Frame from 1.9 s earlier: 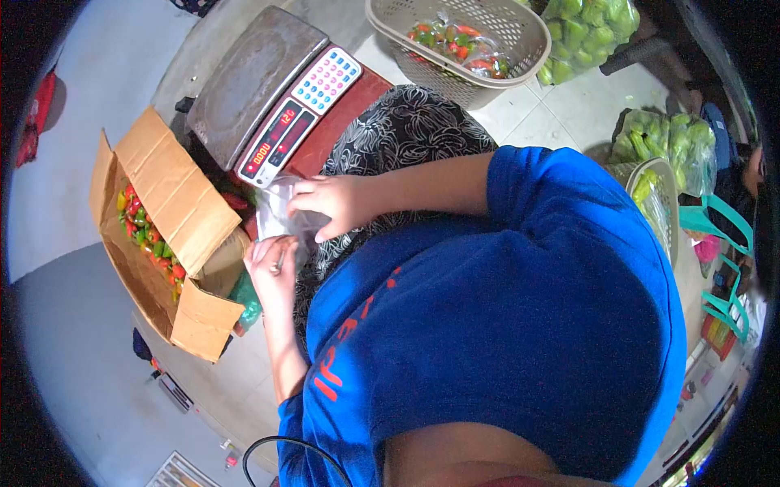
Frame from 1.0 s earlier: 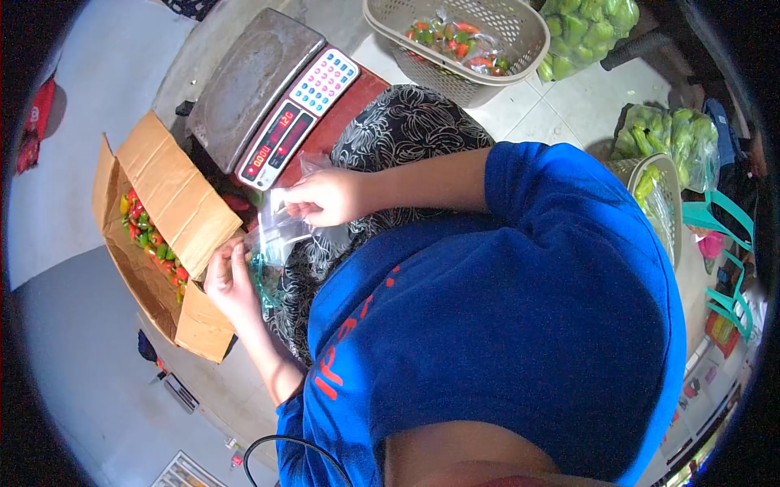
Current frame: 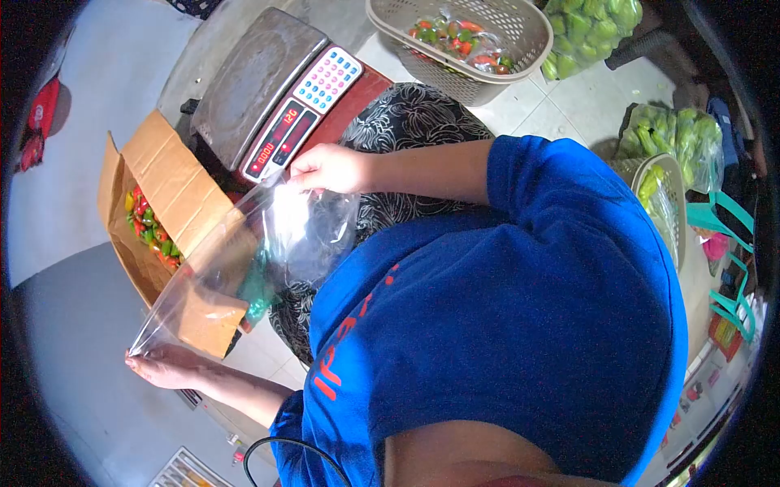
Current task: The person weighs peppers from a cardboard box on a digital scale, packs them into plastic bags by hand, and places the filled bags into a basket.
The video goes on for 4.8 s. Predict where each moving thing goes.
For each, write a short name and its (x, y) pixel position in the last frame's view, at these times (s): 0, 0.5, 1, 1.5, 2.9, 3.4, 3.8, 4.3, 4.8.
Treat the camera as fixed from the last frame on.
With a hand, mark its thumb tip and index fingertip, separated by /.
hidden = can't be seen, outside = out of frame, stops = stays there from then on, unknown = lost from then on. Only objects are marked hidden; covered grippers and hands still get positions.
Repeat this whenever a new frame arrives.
empty clear plastic bag: (244, 250) (225, 221) (253, 242) (251, 247) (276, 165) (343, 101) (363, 81) (354, 94) (355, 98)
tied clear bag of red and green peppers: (490, 61) (490, 61) (490, 61) (490, 61) (490, 61) (480, 75) (475, 67) stops
left hand: (128, 361)/(130, 347) (128, 367)/(129, 351) (167, 318)/(172, 311) (172, 265)/(172, 261) (162, 175)/(167, 167) (324, 111)/(328, 101) (358, 79)/(363, 69) (345, 106)/(348, 96) (346, 116)/(350, 107)
right hand: (292, 190)/(296, 193) (290, 81)/(291, 74) (309, 166)/(313, 155) (267, 376)/(256, 365) (458, 18)/(462, 20) (489, 62)/(496, 57) (473, 49)/(477, 50) (484, 51)/(488, 48) (479, 56)/(486, 42)

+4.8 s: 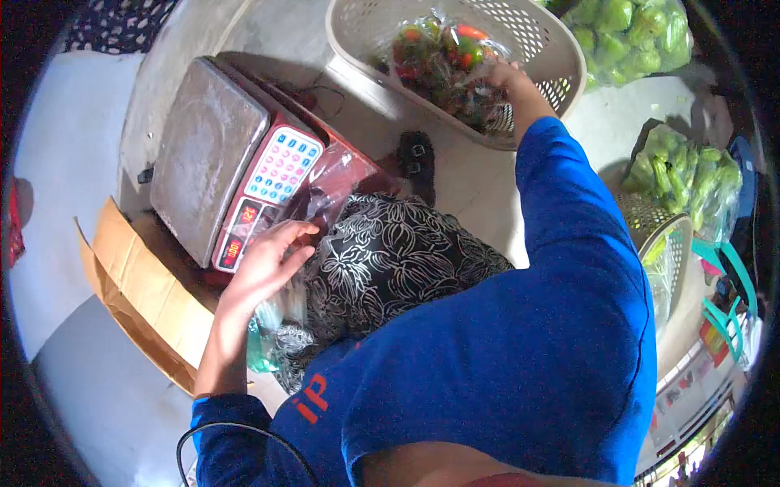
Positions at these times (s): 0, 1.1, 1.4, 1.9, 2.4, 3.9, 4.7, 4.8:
empty clear plastic bag: (319, 195) (319, 187) (333, 176) hidden hidden (309, 195) stops
tied clear bag of red and green peppers: (480, 93) (496, 78) (462, 69) (211, 363) (238, 374) (298, 317) (514, 72) (514, 71)
left hand: (309, 252)/(313, 232) (330, 250)/(330, 232) (309, 235)/(314, 221) (215, 279)/(253, 236) (215, 400)/(203, 378) (236, 340)/(269, 310) (236, 343)/(245, 322) (241, 338)/(248, 320)
right hand: (482, 80)/(492, 58) (532, 48)/(522, 60) (570, 10)/(514, 18) (124, 401)/(125, 325) (259, 398)/(244, 350) (244, 352)/(245, 325) (525, 27)/(516, 33) (535, 31)/(526, 34)

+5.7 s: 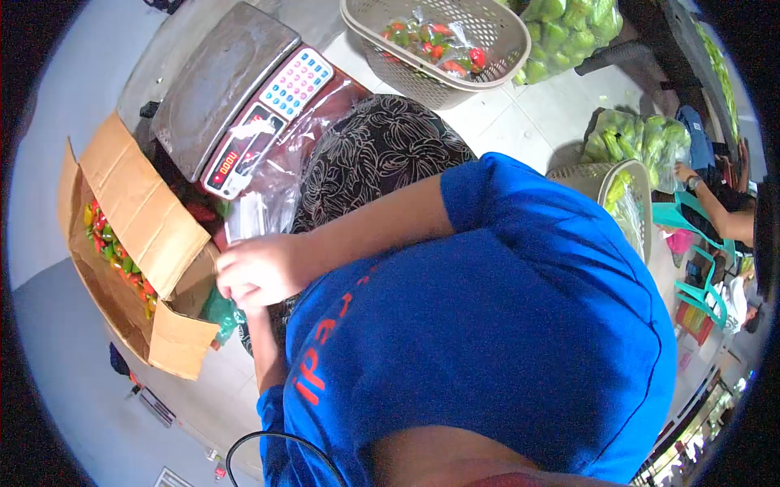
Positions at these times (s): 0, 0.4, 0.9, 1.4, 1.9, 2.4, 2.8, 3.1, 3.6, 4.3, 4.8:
empty clear plastic bag: (290, 152) (290, 152) (298, 161) (287, 157) (266, 160) (277, 172) (269, 160) (263, 164) (279, 169) (279, 167) (275, 181)
left hand: (246, 257)/(241, 256) (236, 245)/(217, 238) (253, 290)/(235, 285) (244, 254)/(239, 243) (264, 183)/(257, 182) (236, 214)/(238, 212) (243, 230)/(240, 224) (238, 228)/(236, 225) (239, 227)/(237, 224) (247, 228)/(245, 222) (228, 230)/(210, 219)
right hand: (248, 306)/(234, 296) (283, 237)/(281, 219) (273, 209)/(268, 189) (223, 380)/(229, 366) (229, 233)/(236, 223) (246, 184)/(249, 173) (238, 167)/(234, 145) (238, 189)/(242, 195) (232, 179)/(252, 186) (234, 180)/(248, 184) (244, 209)/(248, 205)

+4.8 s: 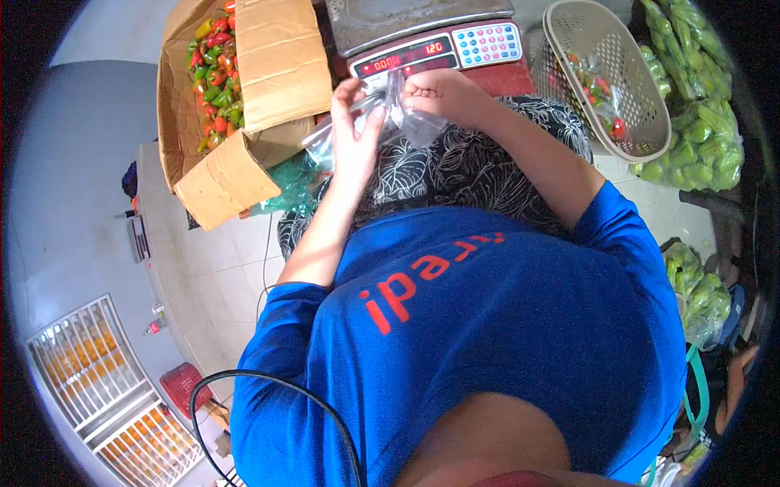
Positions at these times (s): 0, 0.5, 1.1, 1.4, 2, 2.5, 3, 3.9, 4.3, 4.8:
empty clear plastic bag: (400, 110) (397, 114) (395, 116) (397, 115) (394, 117) (410, 118) (407, 119) (393, 105) (379, 118) (388, 108)
left hand: (379, 110)/(366, 89) (380, 109)/(370, 112) (362, 102)/(356, 109) (368, 105)/(362, 113) (367, 110)/(362, 112) (403, 117)/(395, 104) (403, 116)/(395, 106) (348, 96)/(360, 97) (353, 103)/(352, 98) (357, 97)/(362, 87)
right hand: (407, 103)/(410, 103) (407, 108)/(414, 105) (411, 108)/(418, 106) (409, 101)/(417, 101) (404, 111)/(417, 112) (404, 108)/(408, 108) (406, 111)/(409, 108) (408, 91)/(410, 98) (400, 126)/(394, 118) (413, 92)/(406, 84)

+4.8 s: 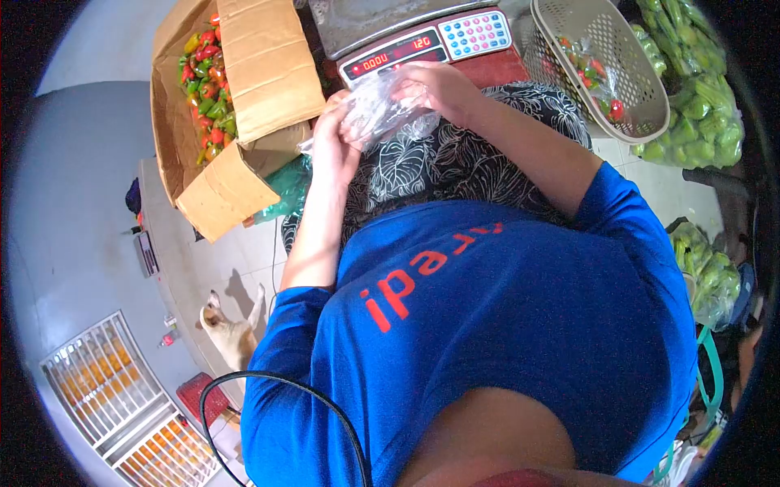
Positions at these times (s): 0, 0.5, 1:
left hand: (346, 99)/(350, 89) (345, 105)/(334, 90) (378, 111)/(370, 97)
right hand: (402, 89)/(395, 81) (397, 117)/(387, 103) (405, 79)/(396, 83)

